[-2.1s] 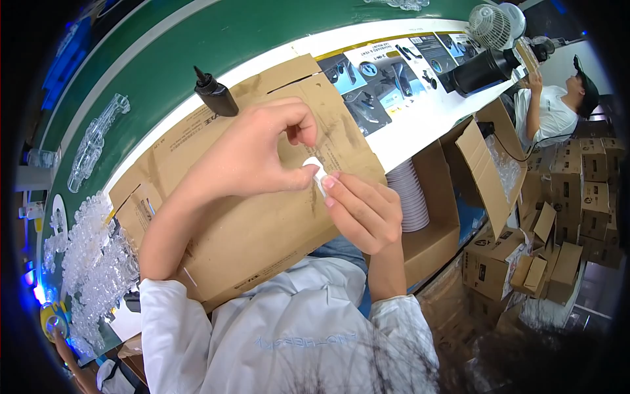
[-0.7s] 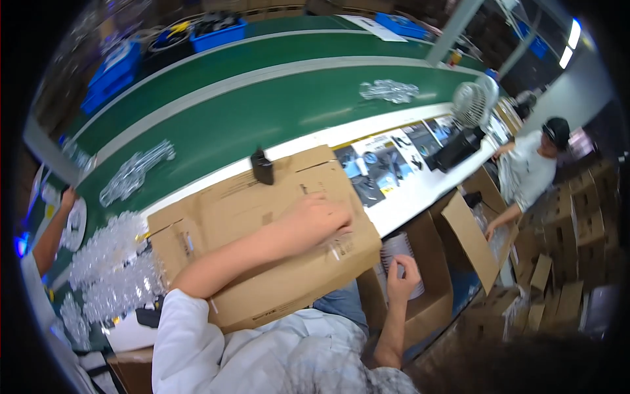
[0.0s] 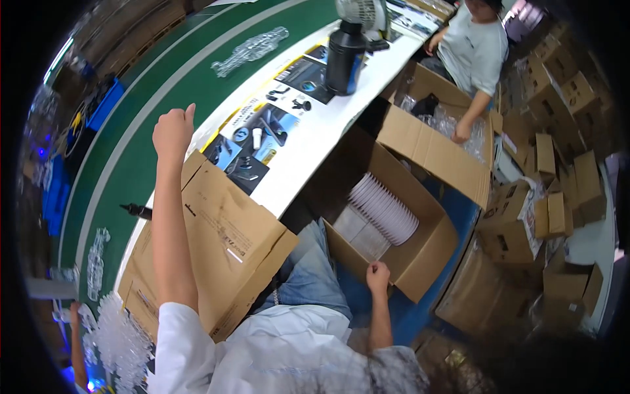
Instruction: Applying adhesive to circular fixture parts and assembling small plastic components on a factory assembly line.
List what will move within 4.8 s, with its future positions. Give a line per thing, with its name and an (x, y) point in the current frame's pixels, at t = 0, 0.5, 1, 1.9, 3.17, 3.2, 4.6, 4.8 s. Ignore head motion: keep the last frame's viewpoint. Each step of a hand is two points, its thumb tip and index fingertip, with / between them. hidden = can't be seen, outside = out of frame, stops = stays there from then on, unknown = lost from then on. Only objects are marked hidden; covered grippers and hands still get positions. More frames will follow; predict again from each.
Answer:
flat white ring: hidden hidden hidden (363, 218) (383, 213) (381, 214) (389, 206) (390, 199)
flat white ring: hidden hidden hidden hidden (405, 253) (405, 254) (436, 240) (429, 240)
left hand: (189, 114)/(181, 119) (397, 185)/(394, 191) (345, 194)/(337, 193) (367, 214)/(366, 219) (371, 213)/(377, 212) (373, 213)/(377, 213) (391, 209)/(386, 207) (394, 211)/(386, 209)
right hand: (369, 264)/(369, 264) (368, 259)/(368, 264) (360, 260)/(359, 266) (364, 252)/(376, 244) (412, 261)/(408, 255) (412, 261)/(408, 255) (432, 252)/(440, 243) (432, 247)/(436, 240)

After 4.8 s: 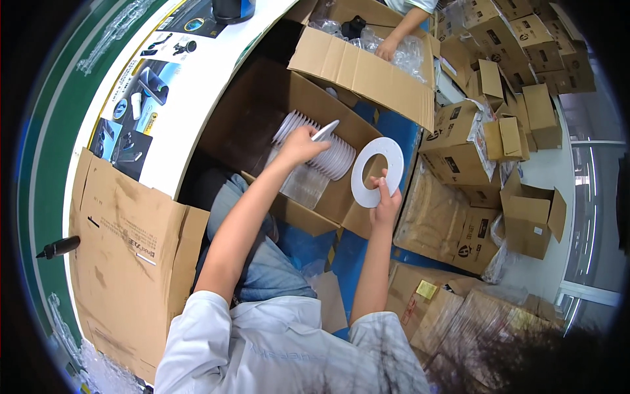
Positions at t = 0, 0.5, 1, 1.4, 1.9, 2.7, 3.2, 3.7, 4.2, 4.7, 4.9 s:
flat white ring: (323, 132) (311, 136) (315, 132) (305, 129) (317, 130) (351, 139) (342, 143) (322, 145) (353, 158) hidden hidden
flat white ring: (377, 172) (420, 165) (383, 149) (360, 138) (389, 164) (330, 173) (338, 157) (357, 165) (359, 155) (93, 199) (72, 298)
left hand: (330, 145)/(320, 144) (313, 148)/(307, 147) (308, 145)/(304, 141) (301, 143)/(296, 140) (307, 146)/(302, 143) (334, 166)/(335, 158) (327, 159)/(326, 153) (314, 125)/(323, 137) (355, 150)/(350, 137) (65, 209)/(44, 185) unknown
right hand: (382, 181)/(386, 171) (394, 170)/(399, 173) (351, 158)/(356, 160) (341, 165)/(346, 165) (338, 169)/(341, 165) (322, 181)/(322, 178) (319, 170)/(319, 166) (379, 187)/(370, 168) (374, 172)/(362, 160) (224, 140)/(176, 132) (101, 188)/(97, 167)

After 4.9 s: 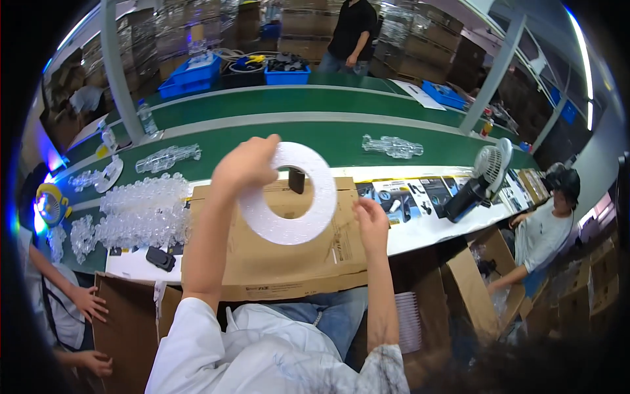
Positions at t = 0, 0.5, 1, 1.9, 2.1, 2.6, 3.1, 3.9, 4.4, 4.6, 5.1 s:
small black glue bottle with nozzle: (296, 179) (305, 167) (329, 158) (341, 169) (349, 176) (328, 186) (324, 186) (324, 185) (336, 179) (330, 177) (328, 178)
flat white ring: (287, 193) (260, 214) (277, 217) (290, 222) (289, 232) (287, 232) (287, 232) (287, 231) (283, 223) stops
left hand: (271, 173)/(272, 151) (249, 203)/(248, 180) (274, 202)/(278, 184) (286, 211)/(295, 197) (295, 219)/(313, 208) (295, 221)/(313, 209) (295, 222)/(312, 209) (296, 220)/(314, 208) (288, 211)/(304, 199) stops
right hand: (357, 208)/(359, 198) (302, 180)/(309, 170) (329, 173)/(333, 165) (364, 176)/(357, 172) (365, 183)/(361, 177) (330, 198)/(341, 189) (327, 198)/(331, 192) (328, 196)/(332, 191) (343, 183)/(354, 179) (335, 180)/(344, 182) (332, 181)/(339, 184)

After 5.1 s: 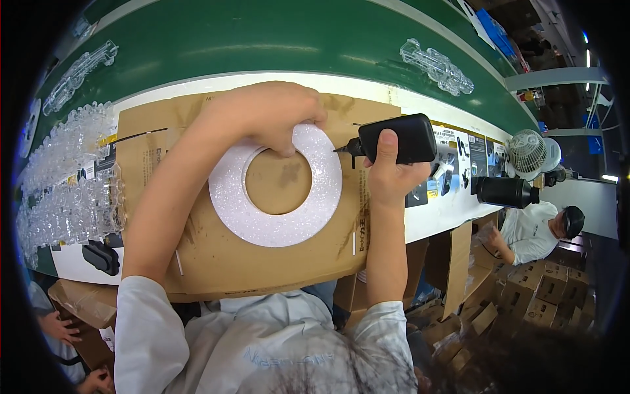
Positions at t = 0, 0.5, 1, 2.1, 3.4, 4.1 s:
small black glue bottle with nozzle: (395, 141) (393, 138) (399, 142) (411, 156) hidden (365, 178)
left hand: (282, 146)/(311, 128) (282, 146)/(313, 127) (384, 146)/(388, 90) (407, 152)/(391, 141) (414, 174)/(402, 164) (399, 163)/(385, 148)
right hand: (385, 130)/(388, 128) (384, 128)/(387, 127) (362, 144)/(374, 133) (333, 161)/(362, 136) (346, 169)/(382, 135) (332, 177)/(372, 133)

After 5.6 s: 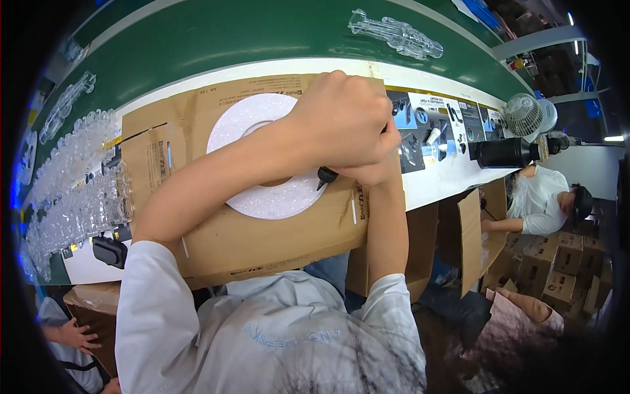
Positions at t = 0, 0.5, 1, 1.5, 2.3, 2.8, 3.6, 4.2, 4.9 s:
small black glue bottle with nozzle: (352, 151) (355, 154) (358, 150) (363, 147) (391, 113) (376, 115) hidden hidden hidden
flat white ring: (270, 156) (270, 156) (270, 156) (270, 156) (269, 149) (255, 126) stops
left hand: (381, 124)/(367, 118) (381, 126)/(367, 120) (392, 125)/(375, 119) (397, 122)/(379, 109) (272, 116)/(284, 96) (393, 120)/(387, 89) (372, 117)/(359, 107) (380, 121)/(366, 107) (381, 122)/(363, 110)
right hand: (322, 164)/(346, 110) (327, 172)/(342, 116) (335, 162)/(361, 107) (333, 158)/(351, 109) (374, 117)/(375, 93) (320, 118)/(338, 101) (312, 130)/(335, 99) (311, 127)/(332, 104) (319, 137)/(332, 117)

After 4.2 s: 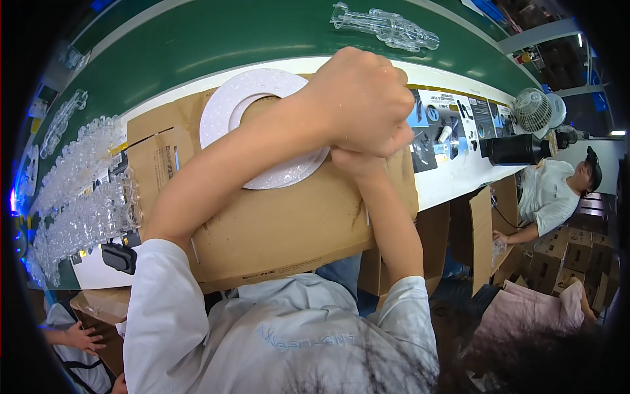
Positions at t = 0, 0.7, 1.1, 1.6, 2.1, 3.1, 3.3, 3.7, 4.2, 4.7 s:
flat white ring: (264, 127) (264, 127) (264, 127) (264, 127) (264, 127) (264, 127) (264, 127) (264, 127) (267, 125) (252, 107)
left hand: (392, 120)/(377, 107) (394, 122)/(375, 110) (391, 120)/(375, 111) (393, 133)/(371, 118) (383, 133)/(357, 122) (371, 138)/(357, 132) (369, 138)/(355, 130) (370, 135)/(355, 126) (254, 89)/(242, 72) (221, 79)/(216, 61)
right hand: (321, 127)/(342, 103) (330, 138)/(343, 118) (332, 137)/(347, 117) (321, 151)/(330, 115) (313, 165)/(313, 122) (310, 161)/(317, 117) (308, 161)/(315, 116) (308, 155)/(312, 113) (354, 109)/(352, 98) (376, 99)/(365, 93)

